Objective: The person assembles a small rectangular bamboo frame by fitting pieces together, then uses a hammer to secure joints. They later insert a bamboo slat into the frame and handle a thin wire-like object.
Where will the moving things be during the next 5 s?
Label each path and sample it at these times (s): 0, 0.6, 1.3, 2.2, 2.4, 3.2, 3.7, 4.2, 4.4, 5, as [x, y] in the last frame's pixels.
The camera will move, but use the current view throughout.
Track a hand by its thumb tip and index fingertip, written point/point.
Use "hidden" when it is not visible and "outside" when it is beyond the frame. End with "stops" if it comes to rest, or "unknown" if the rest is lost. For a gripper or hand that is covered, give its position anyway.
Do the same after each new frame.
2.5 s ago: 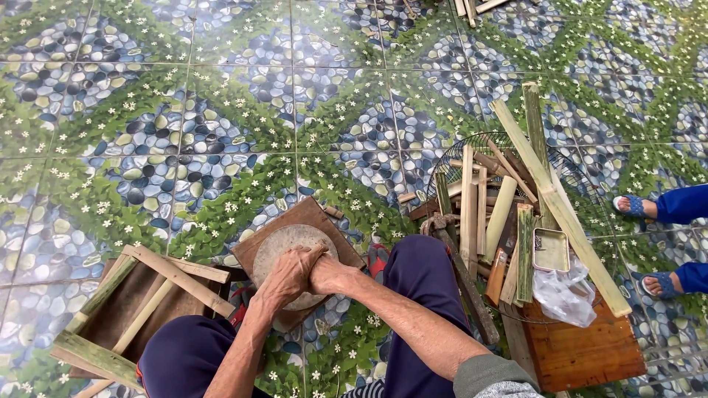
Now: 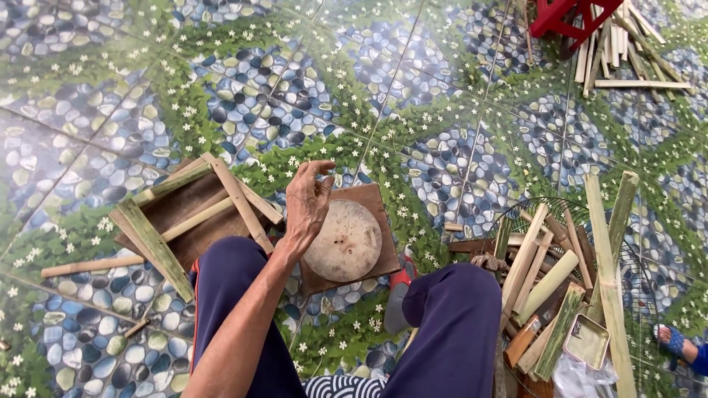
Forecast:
left hand: [331, 177]/[332, 167] [335, 186]/[339, 176] [341, 246]/[345, 226] [342, 247]/[346, 228] [342, 247]/[345, 229] [337, 247]/[343, 229] [337, 247]/[342, 230] [337, 238]/[344, 221] [349, 200]/[351, 182] [339, 186]/[341, 176]
right hand: outside [381, 214]/[379, 212] [348, 270]/[360, 265] [339, 275]/[357, 267] [340, 276]/[357, 269] [437, 182]/[441, 174] [509, 194]/[484, 183] [492, 189]/[475, 183] [457, 191]/[450, 185] [424, 195]/[422, 188]

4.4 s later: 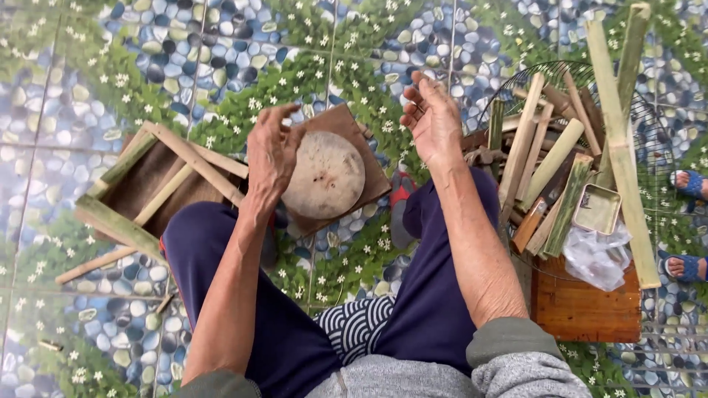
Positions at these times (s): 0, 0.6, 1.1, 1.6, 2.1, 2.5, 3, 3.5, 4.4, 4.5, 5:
left hand: [304, 127]/[299, 106] [282, 115]/[282, 102] stops
right hand: [426, 82]/[417, 77] [389, 98]/[386, 89] [391, 95]/[387, 87] [393, 95]/[388, 87] [392, 96]/[387, 88] [388, 97]/[383, 89] [416, 77]/[416, 69] [487, 58]/[476, 61] [456, 62]/[443, 60] [454, 62]/[442, 60] [449, 63]/[438, 62]

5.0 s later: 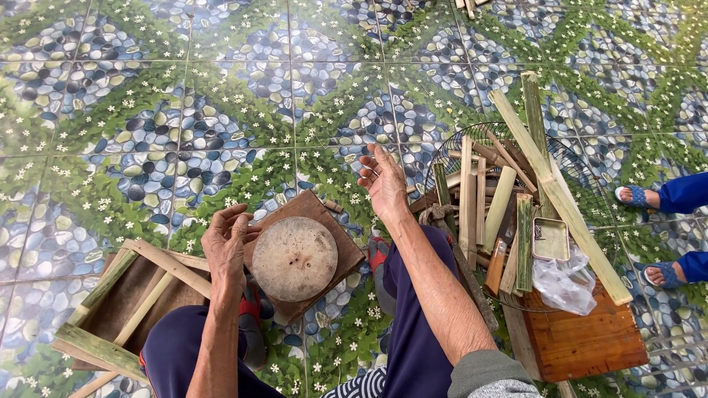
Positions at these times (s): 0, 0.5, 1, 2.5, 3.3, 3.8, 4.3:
right hand: [379, 147]/[372, 147] [377, 150]/[371, 149] [377, 149]/[382, 139] [391, 137]/[438, 81] [480, 207]/[534, 117] [466, 199]/[516, 111] [478, 191]/[514, 109]

